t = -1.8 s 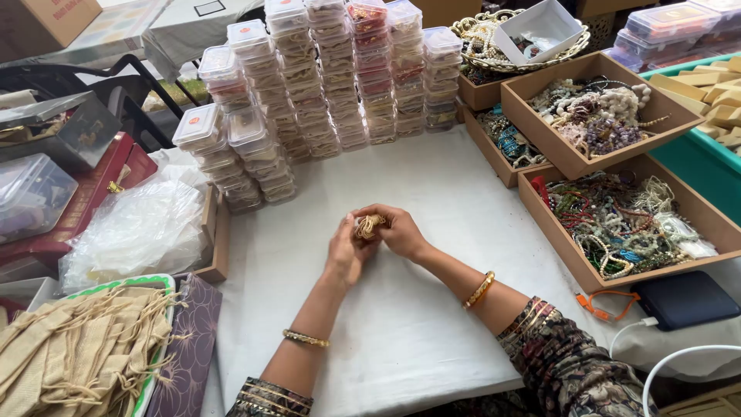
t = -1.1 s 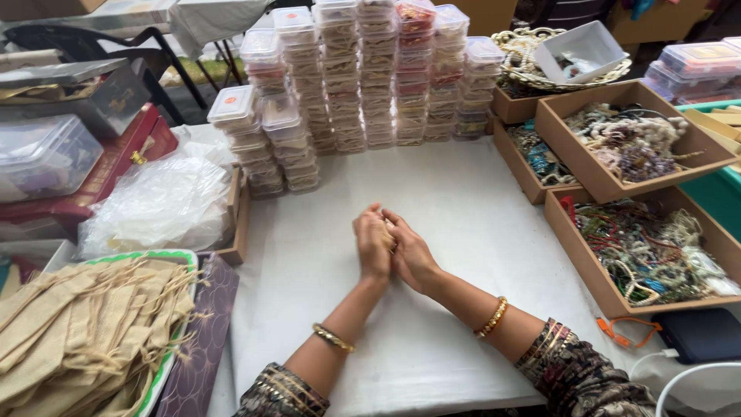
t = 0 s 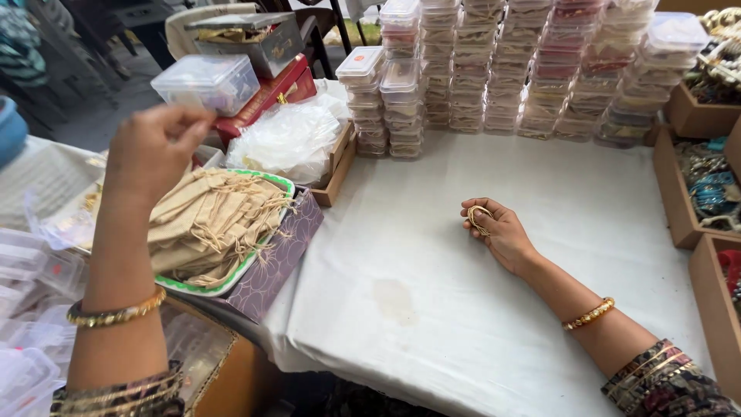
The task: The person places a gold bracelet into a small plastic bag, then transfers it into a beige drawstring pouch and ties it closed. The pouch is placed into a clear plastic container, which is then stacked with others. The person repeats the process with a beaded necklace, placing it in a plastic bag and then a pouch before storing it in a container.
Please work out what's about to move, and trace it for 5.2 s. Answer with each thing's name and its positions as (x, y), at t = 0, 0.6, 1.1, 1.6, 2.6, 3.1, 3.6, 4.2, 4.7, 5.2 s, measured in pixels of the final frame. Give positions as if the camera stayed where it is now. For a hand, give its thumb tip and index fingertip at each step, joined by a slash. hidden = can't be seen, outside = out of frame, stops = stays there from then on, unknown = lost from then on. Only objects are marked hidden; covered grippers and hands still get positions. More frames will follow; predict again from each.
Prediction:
gold bracelet: (478, 218) (479, 224) (528, 212) (521, 214) (532, 209) (515, 223) (532, 208) (513, 231) (518, 224) (522, 218)
beige drawstring pouch: hidden (169, 142) (444, 222) (437, 224) stops
small clear plastic bag: hidden hidden hidden hidden (498, 212) (467, 193) (463, 212) (485, 234) (493, 224) (486, 222)
large clear zip bag: hidden hidden hidden hidden (467, 186) (450, 186) (426, 207) (424, 204) (426, 201) (302, 40)
left hand: (207, 126)/(210, 120) (141, 141)/(144, 147) (440, 256)/(442, 226) (325, 149)/(316, 134) (462, 211)/(476, 210) (434, 204)/(432, 193) (461, 187)/(457, 190) (447, 245)/(463, 193) (442, 226)/(455, 200) (311, 96)/(321, 65)
right hand: (472, 210)/(462, 207) (472, 216)/(460, 213) (525, 205)/(514, 198) (515, 207)/(505, 201) (530, 210)/(519, 199) (519, 230)/(501, 218) (521, 209)/(518, 190) (514, 235)/(490, 218) (527, 233)/(504, 227) (528, 232)/(506, 227)

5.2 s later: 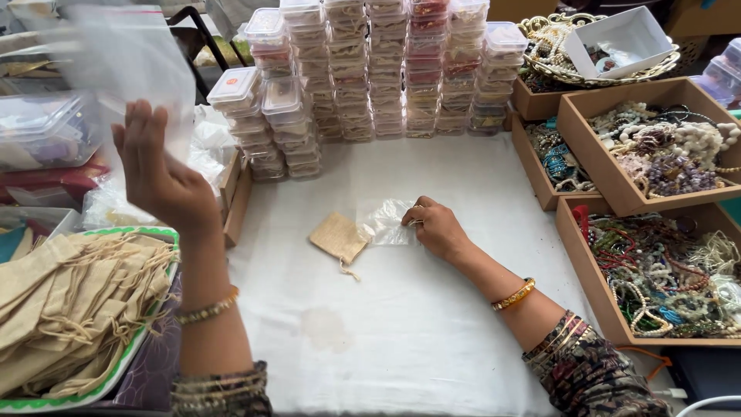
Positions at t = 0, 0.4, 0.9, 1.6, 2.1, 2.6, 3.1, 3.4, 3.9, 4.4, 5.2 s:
gold bracelet: (416, 212) (426, 206) (439, 199) (431, 205) (441, 202) (420, 205) (408, 212) (414, 215) (411, 221) (417, 216) (424, 212)
small clear plastic bag: (387, 224) (390, 224) (375, 218) (385, 216) (384, 221) (388, 221) (392, 225) (399, 219) (396, 226) (405, 205) (418, 203)
large clear zip bag: (133, 81) (147, 192) stops
left hand: (162, 140)/(163, 106) (252, 193)/(250, 148) (426, 229)/(413, 211) (410, 224)/(403, 222) (402, 223)/(402, 210) (407, 220)/(402, 203) (407, 230)/(400, 203) (405, 226)/(394, 193) (400, 225)/(391, 188) (398, 212)/(399, 178) (408, 220)/(412, 188)
right hand: (423, 223)/(405, 223) (423, 220)/(403, 218) (435, 197)/(433, 181) (433, 211)/(418, 196) (436, 199)/(429, 189) (419, 207)/(409, 194) (412, 213)/(396, 201) (410, 217)/(405, 205) (402, 224)/(402, 214) (409, 219)/(421, 186) (423, 208)/(428, 186)

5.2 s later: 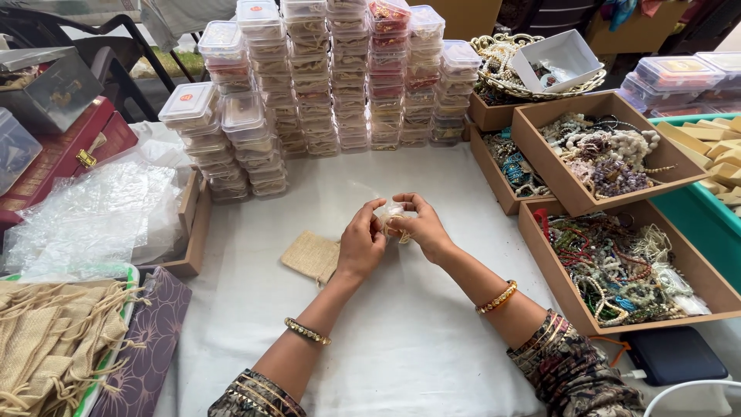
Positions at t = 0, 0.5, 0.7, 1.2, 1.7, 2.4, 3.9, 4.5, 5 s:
gold bracelet: (394, 225) (390, 210) (386, 212) (378, 219) (371, 229) (375, 224) (389, 243) (394, 241) (390, 230)
small clear plastic bag: (388, 217) (386, 218) (382, 214) (377, 220) (365, 230) (373, 220) (386, 240) (386, 239) (392, 229)
left hand: (379, 234)/(382, 201) (381, 229)/(375, 190) (379, 225)/(368, 187) (370, 218)/(352, 179) (352, 209)/(340, 178) (361, 200)/(369, 201) (378, 241)/(371, 225) (365, 224)/(357, 196) (383, 227)/(383, 225)
right hand: (392, 221)/(395, 199) (390, 212)/(398, 183) (389, 214)/(389, 204) (384, 216)/(383, 207) (377, 240)/(361, 214) (384, 217)/(383, 186) (409, 238)/(417, 245) (397, 237)/(396, 223) (402, 225)/(402, 217)

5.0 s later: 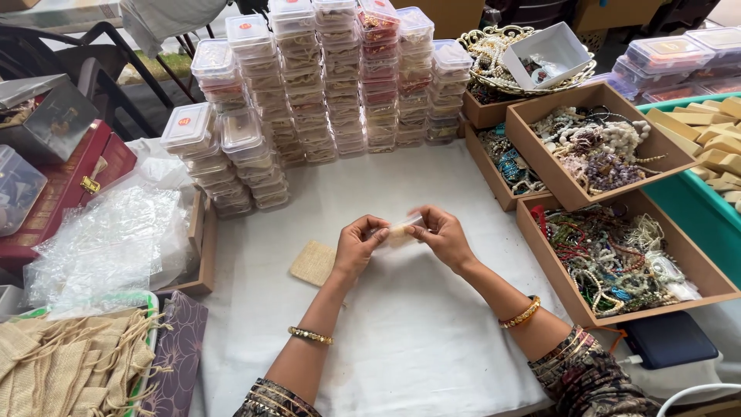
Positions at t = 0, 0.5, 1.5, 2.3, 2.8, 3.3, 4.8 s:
gold bracelet: (397, 233) (396, 225) (372, 251) (376, 254) (374, 253) (385, 246) hidden
beige drawstring pouch: (313, 263) (313, 263) (357, 238) (366, 246) (369, 248) (369, 255) (384, 280)
small clear plastic bag: (398, 232) (399, 224) (373, 254) (381, 262) (383, 263) (394, 245) (400, 264)
left hand: (389, 230)/(390, 228) (375, 214)/(370, 204) (357, 250)/(359, 245) (364, 251)/(361, 245) (364, 254)/(359, 248) (373, 271)/(367, 263) (376, 269)/(374, 265)
right hand: (408, 228)/(408, 219) (411, 225)/(404, 215) (394, 259)/(378, 254) (402, 258)/(386, 257) (399, 259)/(387, 255) (403, 247)/(394, 239) (401, 270)/(393, 268)

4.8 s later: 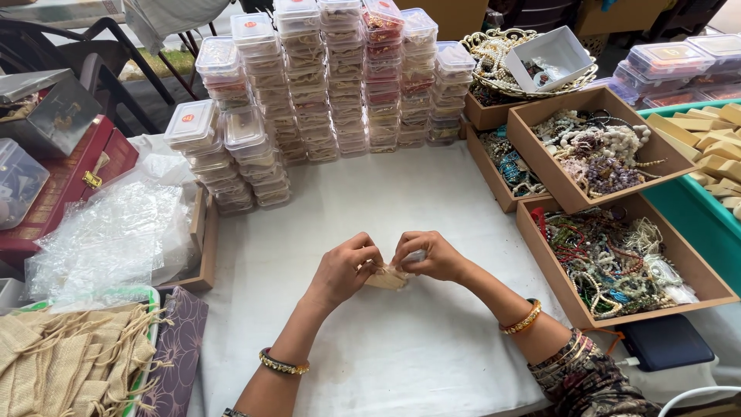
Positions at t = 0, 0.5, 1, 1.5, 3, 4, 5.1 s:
beige drawstring pouch: (386, 278) (384, 266) (378, 275) (371, 283) (374, 300) (376, 301) (378, 265)
small clear plastic bag: (402, 263) (410, 244) (398, 260) (405, 260) (376, 270) hidden hidden
left hand: (377, 267)/(376, 264) (380, 254)/(376, 254) (388, 296)/(396, 238) (380, 301)/(395, 234) (386, 293)/(387, 224) (369, 277)/(359, 272) (379, 247)/(374, 249)
right hand: (402, 269)/(394, 267) (396, 250)/(400, 237) (394, 265)/(397, 259) (397, 264)/(399, 257) (396, 278)/(383, 261) (383, 294)/(371, 261) (390, 263)/(396, 245)

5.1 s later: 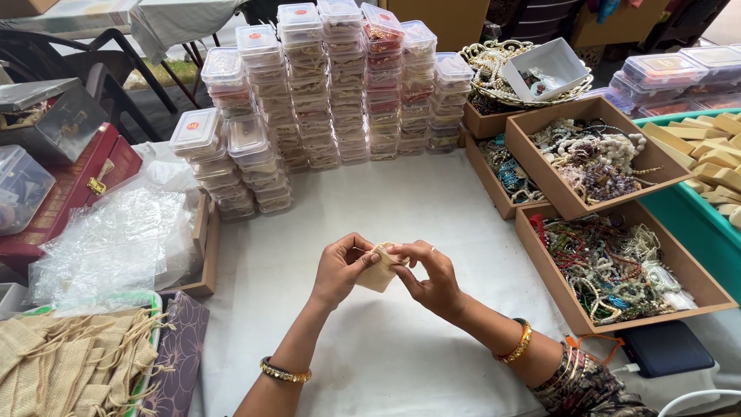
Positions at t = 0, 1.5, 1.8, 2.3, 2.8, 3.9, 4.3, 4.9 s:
beige drawstring pouch: (377, 271) (385, 283) (381, 286) (374, 276) (381, 268) (390, 277) (389, 283) (384, 272)
left hand: (379, 253)/(374, 255) (382, 255)/(382, 257) (379, 254)/(377, 257) (365, 243)/(363, 249) (367, 246)/(360, 249) (392, 266)/(390, 267) (385, 257)/(387, 263) (376, 262)/(382, 261)
right hand: (389, 270)/(396, 251) (389, 262)/(395, 243) (384, 275)/(384, 247) (384, 274)/(385, 244) (390, 266)/(397, 234) (399, 258)/(399, 257) (392, 268)/(394, 264) (390, 266)/(390, 258)

